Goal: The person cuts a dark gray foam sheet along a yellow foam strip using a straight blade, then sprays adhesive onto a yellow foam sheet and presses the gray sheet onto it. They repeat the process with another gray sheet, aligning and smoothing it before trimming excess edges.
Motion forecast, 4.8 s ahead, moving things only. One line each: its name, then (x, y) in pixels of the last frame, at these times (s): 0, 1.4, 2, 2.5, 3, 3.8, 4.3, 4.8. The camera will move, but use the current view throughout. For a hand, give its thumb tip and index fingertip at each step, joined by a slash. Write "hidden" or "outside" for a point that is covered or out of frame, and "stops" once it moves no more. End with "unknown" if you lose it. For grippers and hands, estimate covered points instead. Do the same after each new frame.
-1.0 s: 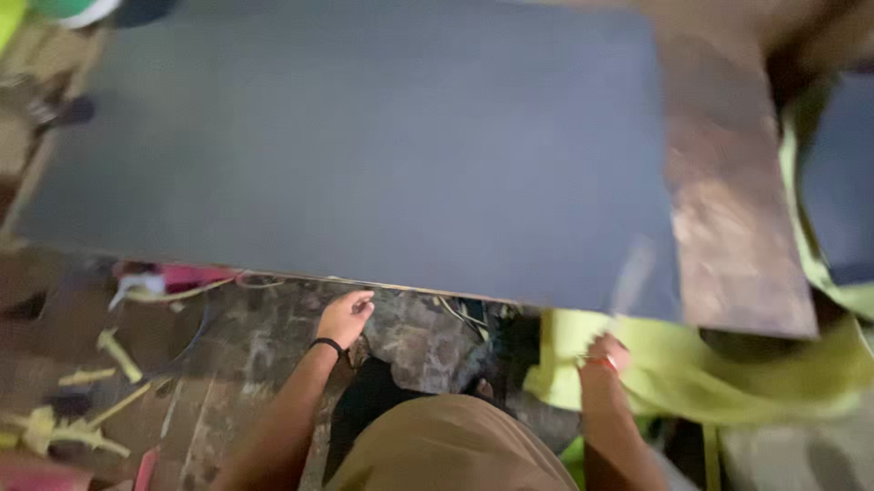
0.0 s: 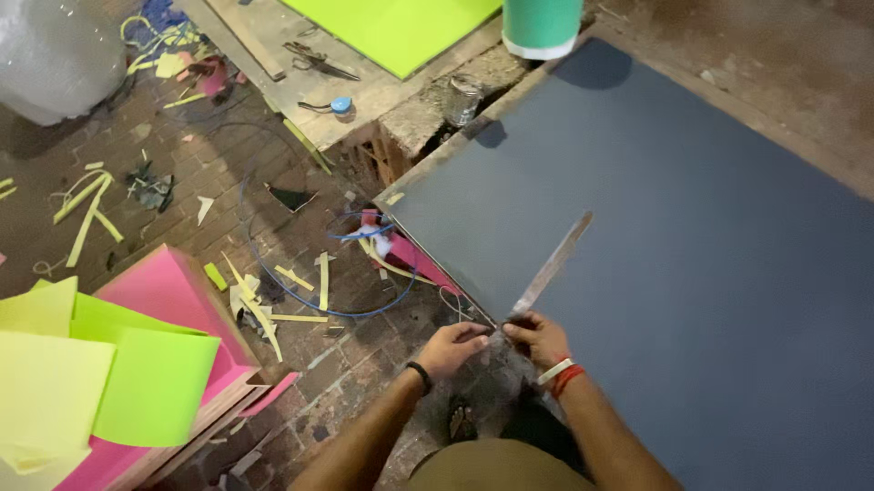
dark gray sheet: (669, 259) (661, 306) (712, 374) (829, 460) (839, 481) outside outside outside
left hand: (486, 340)/(488, 332) (432, 220)/(429, 219) (506, 262)/(499, 256) (703, 420)/(691, 413) (659, 447)/(673, 413) outside outside (577, 416)/(574, 401)
right hand: (507, 327)/(510, 320) (493, 299)/(491, 300) (541, 384)/(538, 382) outside outside outside outside (678, 379)/(677, 366)

